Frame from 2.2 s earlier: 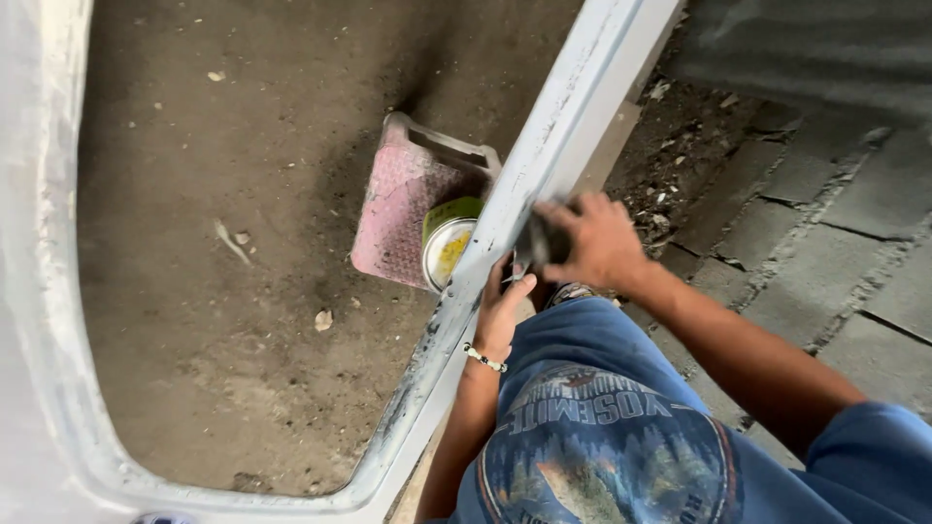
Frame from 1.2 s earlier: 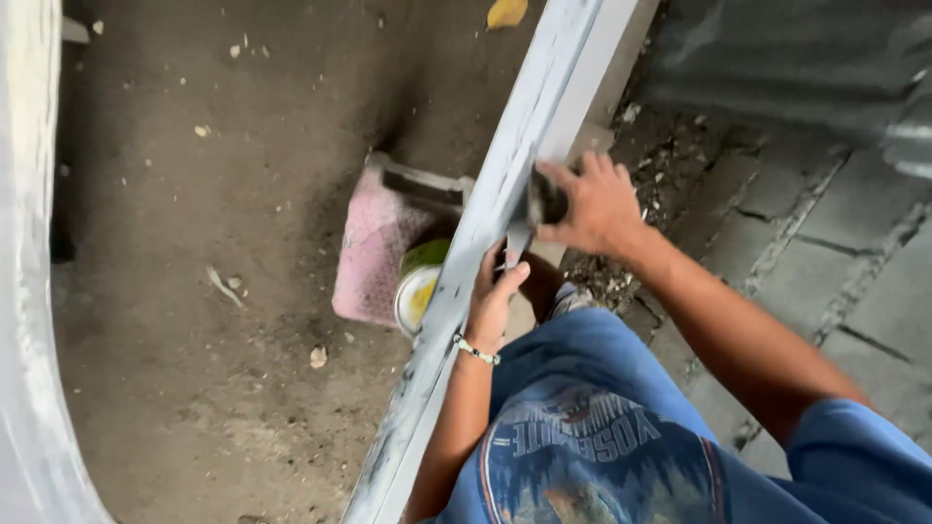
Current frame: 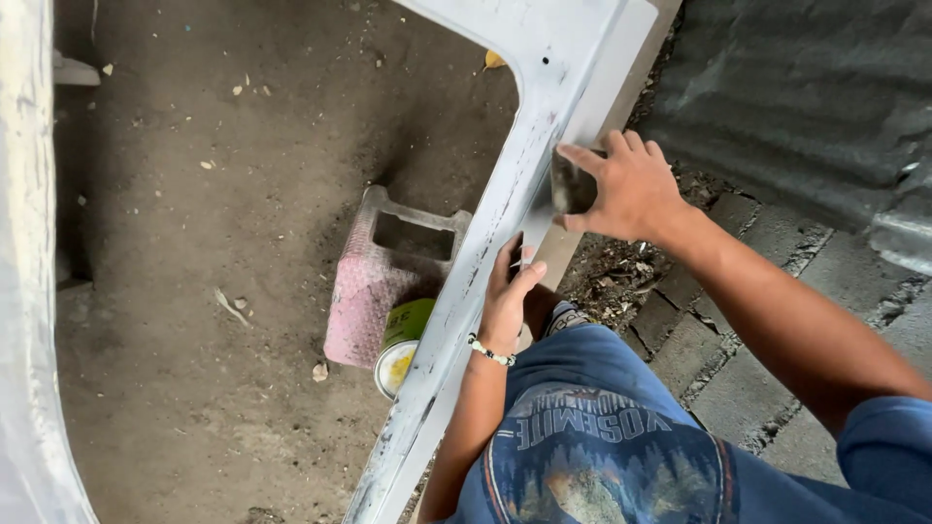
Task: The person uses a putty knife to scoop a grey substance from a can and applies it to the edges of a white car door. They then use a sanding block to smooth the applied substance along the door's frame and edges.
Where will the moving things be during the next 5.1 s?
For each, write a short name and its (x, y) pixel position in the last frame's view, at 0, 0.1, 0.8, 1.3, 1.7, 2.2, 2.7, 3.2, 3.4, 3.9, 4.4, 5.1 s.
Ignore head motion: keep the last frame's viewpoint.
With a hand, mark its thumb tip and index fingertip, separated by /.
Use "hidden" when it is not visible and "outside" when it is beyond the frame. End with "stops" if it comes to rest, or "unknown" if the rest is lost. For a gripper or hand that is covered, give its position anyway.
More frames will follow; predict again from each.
metal putty knife with dark grip: (571, 182) (579, 165) (556, 185) (578, 141) (586, 130) (605, 74) (619, 39) (647, 212) (608, 290) (523, 432) (476, 387) (577, 145)
metal putty knife with dark grip: (518, 259) (519, 259) (516, 254) (515, 249) (512, 249) (508, 253) (523, 253) (550, 277) (543, 335) (458, 433) (459, 466) (530, 396)
left hand: (539, 264)/(522, 232) (539, 264)/(521, 232) (536, 261)/(521, 228) (533, 257)/(521, 226) (529, 257)/(516, 228) (523, 259)/(514, 229) (536, 238)/(527, 210) (562, 259)/(558, 228) (558, 329)/(558, 286) (470, 415)/(468, 361) (459, 439)/(449, 391) (546, 370)/(528, 321)
right hand: (561, 222)/(568, 141) (561, 211)/(572, 132) (538, 223)/(552, 146) (557, 193)/(571, 114) (564, 177)/(581, 98) (575, 134)/(597, 57) (588, 96)/(620, 13) (664, 209)/(631, 171) (635, 278)/(616, 270) (539, 421)/(528, 404) (488, 376)/(480, 370) (592, 137)/(586, 128)

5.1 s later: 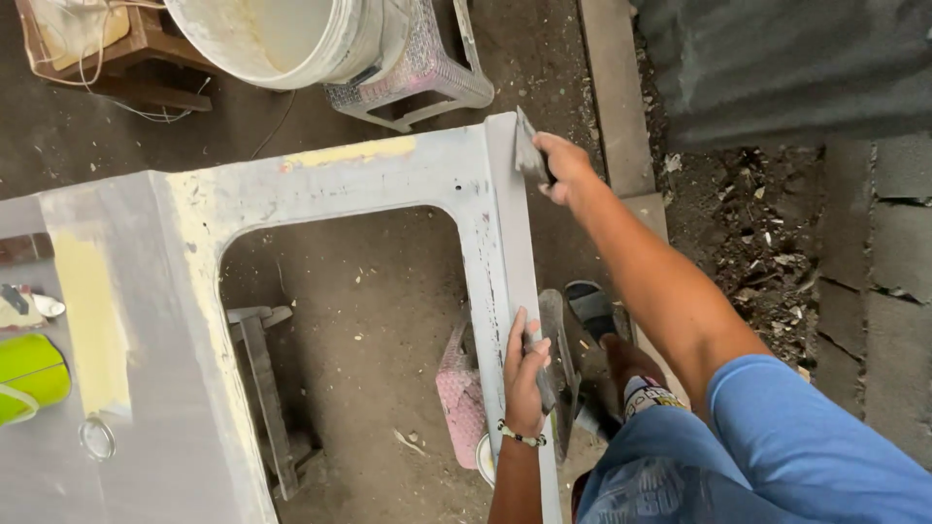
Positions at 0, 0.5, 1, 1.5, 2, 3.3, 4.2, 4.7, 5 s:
metal putty knife with dark grip: (530, 151) (556, 367) (532, 411) (511, 451) (526, 504) outside outside outside outside
metal putty knife with dark grip: (539, 373) (518, 421) outside outside outside outside outside outside outside
left hand: (540, 345)/(523, 310) (518, 397)/(499, 356) outside/(483, 513) outside outside outside outside outside outside
right hand: (537, 140)/(532, 135) (555, 344)/(548, 343) (533, 397)/(536, 390) (515, 446)/(514, 440) (527, 498)/(524, 492) outside outside outside outside

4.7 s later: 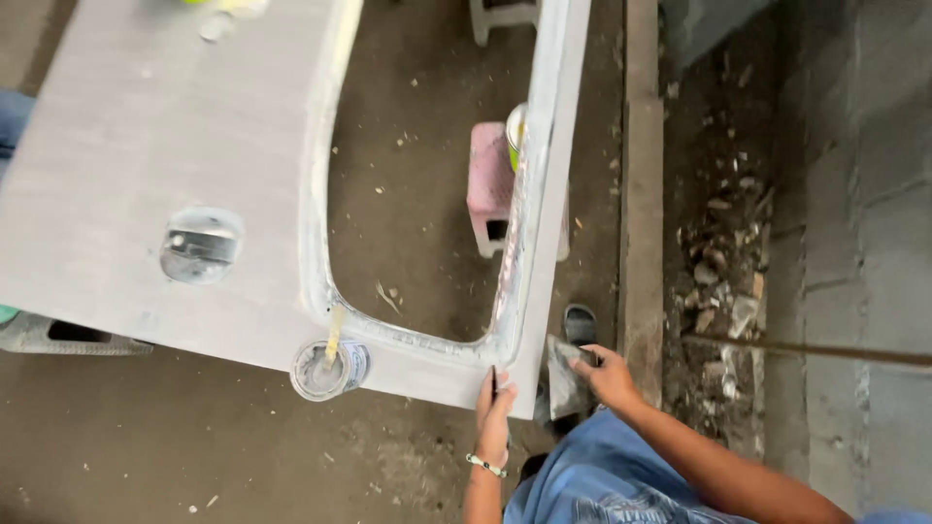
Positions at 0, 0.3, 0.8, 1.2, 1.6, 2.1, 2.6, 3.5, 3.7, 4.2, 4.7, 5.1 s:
metal putty knife with dark grip: (568, 376) (536, 346) (511, 390) (509, 414) (488, 396) (514, 328) (509, 390) (508, 391) (504, 385) (532, 298) (511, 384) (511, 387)
metal putty knife with dark grip: (495, 386) (516, 374) (493, 414) (461, 397) (514, 430) (530, 371) (535, 424) hidden hidden (505, 296) hidden hidden
left hand: (514, 390)/(501, 368) (557, 387)/(491, 335) (472, 384)/(482, 355) (456, 376)/(431, 365) (452, 386)/(456, 367) (510, 415)/(523, 415) (454, 375)/(479, 360) (446, 366)/(465, 371) (443, 367)/(461, 367) (530, 416)/(537, 427) (459, 378)/(477, 362) (468, 388)/(474, 386)
right hand: (570, 362)/(576, 358) (542, 350)/(538, 353) (519, 360)/(517, 360) (492, 395)/(493, 394) (495, 372)/(497, 380) (522, 298)/(515, 314) (513, 344)/(506, 363) (515, 344)/(501, 360) (517, 337)/(501, 350) (555, 268)/(535, 278) (514, 338)/(506, 357) (515, 343)/(507, 363)

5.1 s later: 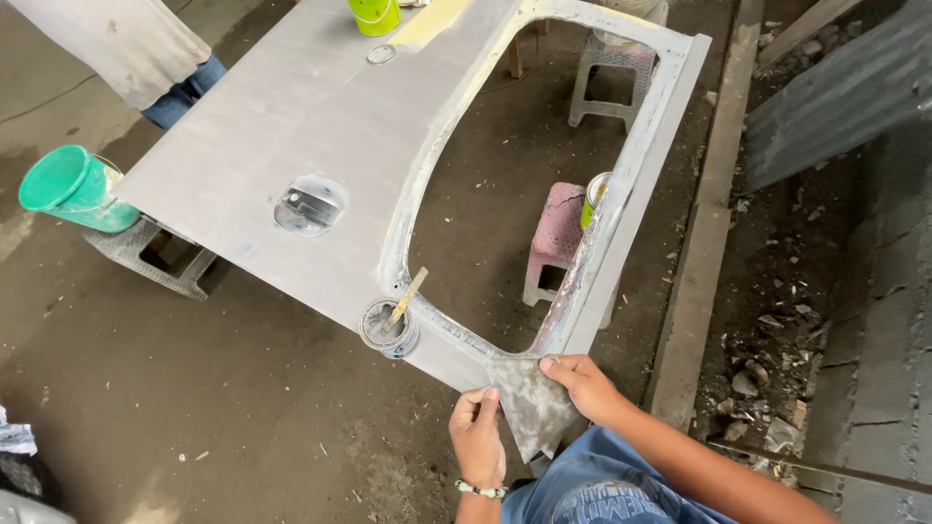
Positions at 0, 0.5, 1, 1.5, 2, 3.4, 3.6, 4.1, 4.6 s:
metal putty knife with dark grip: (532, 402) (533, 403) (535, 399) (523, 400) (537, 344) (527, 381) (526, 377) (532, 356) (518, 361)
metal putty knife with dark grip: hidden hidden hidden hidden hidden (504, 362) (514, 373) (521, 353) (507, 331)
left hand: (491, 392)/(496, 392) (462, 391)/(460, 381) (493, 395)/(497, 391) (470, 388)/(474, 374) (505, 407)/(467, 373) (501, 360)/(496, 351) (543, 367)/(504, 354) (506, 347)/(519, 333) (497, 334)/(509, 314)
right hand: (546, 361)/(532, 379) (545, 362)/(532, 381) (547, 360)/(537, 381) (538, 363)/(526, 380) (559, 330)/(551, 337) (533, 390)/(520, 358) (534, 389)/(522, 369) (536, 385)/(523, 349) (531, 372)/(509, 329)

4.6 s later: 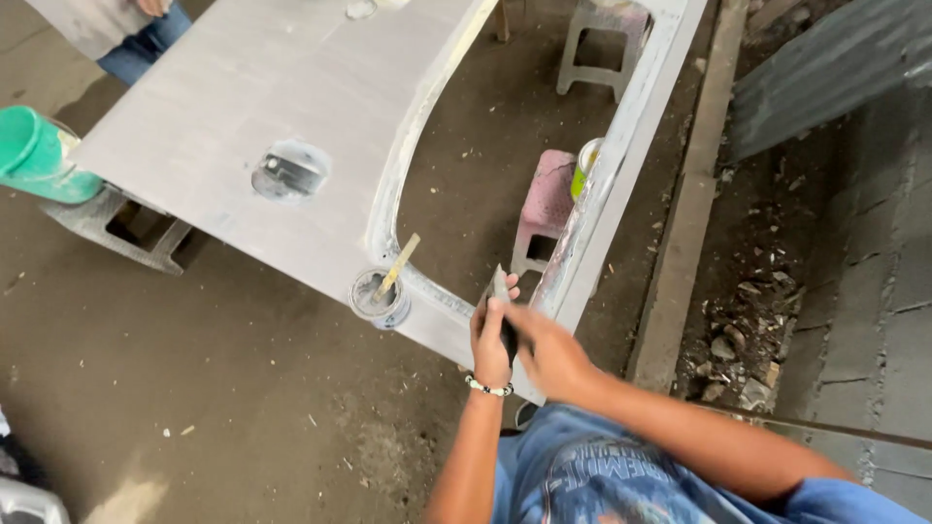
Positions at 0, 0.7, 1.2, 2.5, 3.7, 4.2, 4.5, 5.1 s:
metal putty knife with dark grip: (513, 329) (506, 349) (512, 355) (476, 358) (590, 214) (570, 231) (545, 249) (475, 253)
metal putty knife with dark grip: (499, 298) (489, 308) (490, 312) (480, 397) (512, 283) (560, 260) (533, 324) (473, 309)
left hand: (489, 302)/(501, 280) (469, 312)/(490, 293) (495, 313)/(504, 297) (480, 351)/(502, 354) (484, 269)/(495, 278) (519, 254)/(520, 261) (502, 313)/(510, 323) (466, 321)/(465, 318)
right hand: (526, 339)/(503, 297) (519, 362)/(492, 326) (527, 362)/(506, 326) (515, 360)/(472, 356) (568, 178)/(570, 191) (559, 219)/(556, 226) (536, 220)/(525, 226) (421, 246)/(417, 247)

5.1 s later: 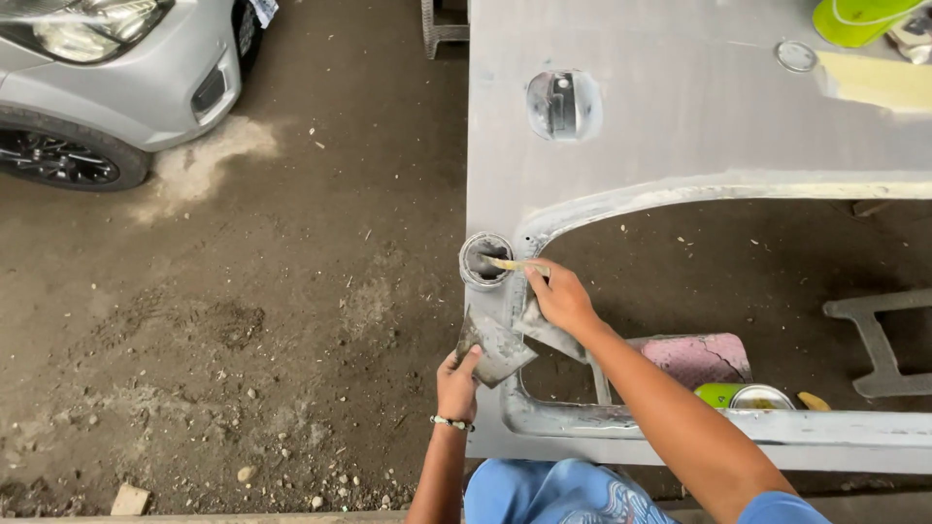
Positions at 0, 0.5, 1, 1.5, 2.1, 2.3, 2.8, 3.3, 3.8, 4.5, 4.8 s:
metal putty knife with dark grip: (550, 329) (573, 309) (611, 321) (620, 346) (631, 382) (637, 371) (564, 317) (668, 394) outside outside outside
metal putty knife with dark grip: (492, 349) (474, 324) (469, 291) (487, 258) (484, 260) (484, 258) (479, 264) (583, 262) (867, 319) outside outside
yellowish stirring stick: (514, 265) (531, 259) (561, 249) (564, 263) (553, 288) (562, 274) (529, 256) (525, 239) hidden hidden hidden
left hand: (475, 348)/(479, 344) (450, 323)/(454, 318) (440, 287)/(448, 292) (451, 254)/(452, 260) (449, 255)/(457, 255) (449, 254)/(452, 256) (447, 261)/(456, 258) (556, 250)/(564, 240) (852, 307)/(842, 322) outside outside
right hand: (528, 269)/(526, 263) (561, 256)/(552, 262) (605, 248)/(592, 252) (605, 271)/(593, 266) (595, 312)/(583, 288) (603, 293)/(590, 274) (544, 260)/(549, 253) (689, 354)/(671, 361) outside outside outside

